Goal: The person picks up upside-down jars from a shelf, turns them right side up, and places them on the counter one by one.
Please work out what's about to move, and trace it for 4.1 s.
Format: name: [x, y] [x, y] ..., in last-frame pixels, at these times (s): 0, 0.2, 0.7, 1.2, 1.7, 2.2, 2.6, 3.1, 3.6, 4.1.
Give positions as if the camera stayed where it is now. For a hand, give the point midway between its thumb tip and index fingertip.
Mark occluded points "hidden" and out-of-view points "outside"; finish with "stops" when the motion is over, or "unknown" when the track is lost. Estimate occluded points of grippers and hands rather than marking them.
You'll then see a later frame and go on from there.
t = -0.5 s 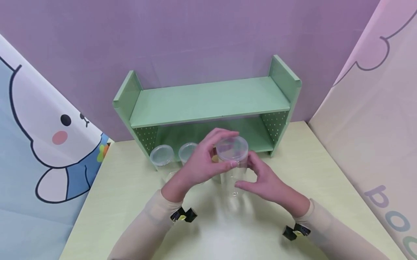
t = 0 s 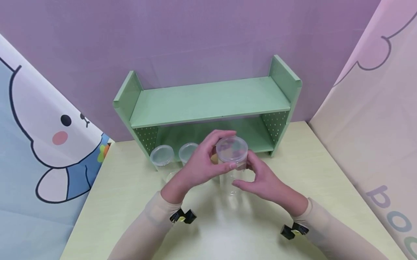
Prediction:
clear plastic jar with translucent lid: [233, 168] [233, 167] [238, 166] [240, 165] [240, 166] [243, 163] [251, 154] [260, 148] [260, 149] [257, 154]
left hand: [235, 149] [229, 148] [169, 132] [125, 126] [126, 123] stops
right hand: [232, 168] [232, 168] [238, 165] [240, 164] [241, 165] [244, 163] [253, 154] [261, 147] [259, 148] [257, 155]

